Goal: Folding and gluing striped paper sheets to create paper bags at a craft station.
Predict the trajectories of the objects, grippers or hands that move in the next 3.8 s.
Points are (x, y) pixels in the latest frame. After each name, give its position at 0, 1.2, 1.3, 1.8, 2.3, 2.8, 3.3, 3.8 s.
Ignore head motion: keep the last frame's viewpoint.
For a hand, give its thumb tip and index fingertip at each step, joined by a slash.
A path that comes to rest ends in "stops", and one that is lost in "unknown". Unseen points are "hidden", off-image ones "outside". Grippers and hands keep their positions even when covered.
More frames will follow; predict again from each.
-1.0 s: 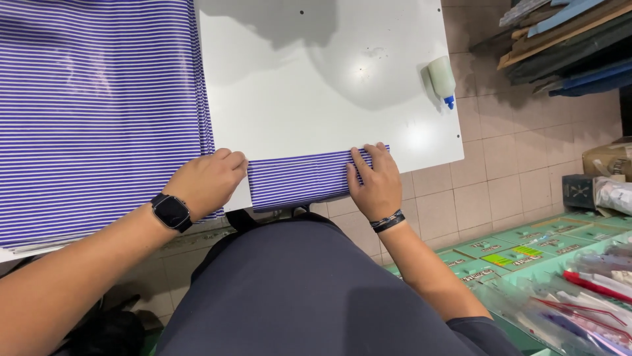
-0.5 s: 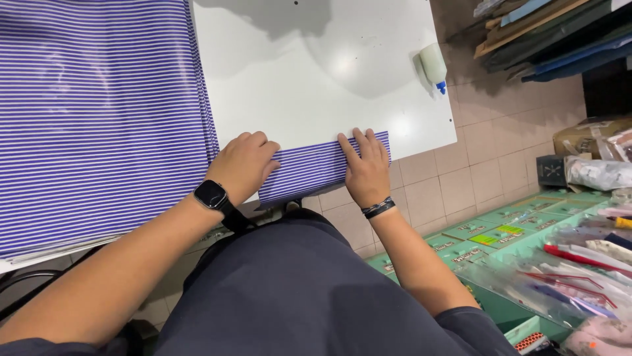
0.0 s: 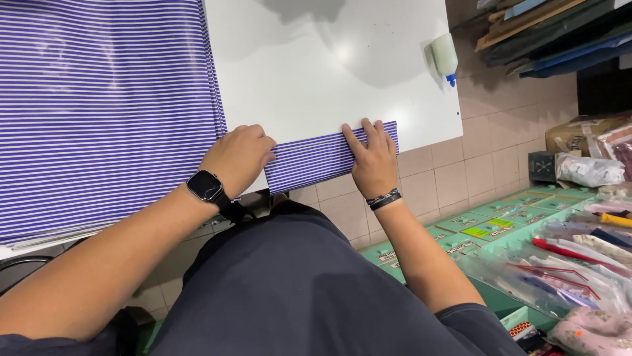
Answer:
left hand: (271, 154)/(262, 157) (257, 146)/(251, 149) (258, 146)/(250, 148) (263, 153)/(263, 153) (264, 152)/(262, 155) (246, 161)/(249, 162) (257, 172)/(253, 165) (278, 179)/(278, 144)
right hand: (361, 143)/(344, 125) (332, 146)/(320, 131) (335, 145)/(317, 131) (334, 144)/(311, 134) (333, 145)/(313, 134) (333, 145)/(313, 134) (334, 144)/(312, 134) (342, 151)/(322, 133)

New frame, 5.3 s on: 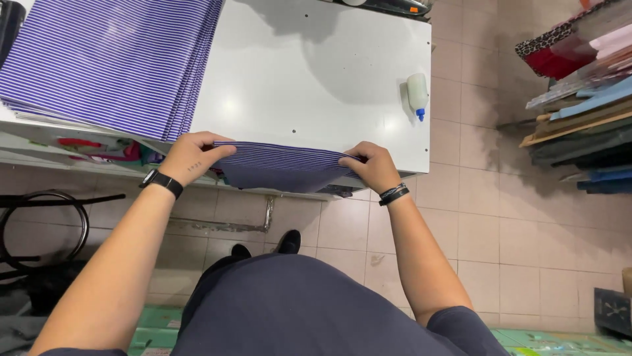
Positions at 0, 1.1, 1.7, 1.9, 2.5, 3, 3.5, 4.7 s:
purple and white striped paper bag: (286, 166) (290, 274) (352, 202) (364, 203) (335, 192) (331, 186) (324, 180) (327, 175)
left hand: (233, 147)/(234, 140) (240, 256)/(245, 254) (291, 181)/(295, 177) (291, 208)/(299, 204) (298, 216)/(300, 209) (306, 199)/(288, 182) (281, 258)/(285, 256) unknown
right hand: (339, 160)/(341, 154) (344, 287)/(342, 286) (423, 209)/(425, 201) (430, 224)/(435, 215) (372, 225)/(359, 225) (357, 196)/(350, 194) (336, 179)/(331, 178) (337, 189)/(341, 193)

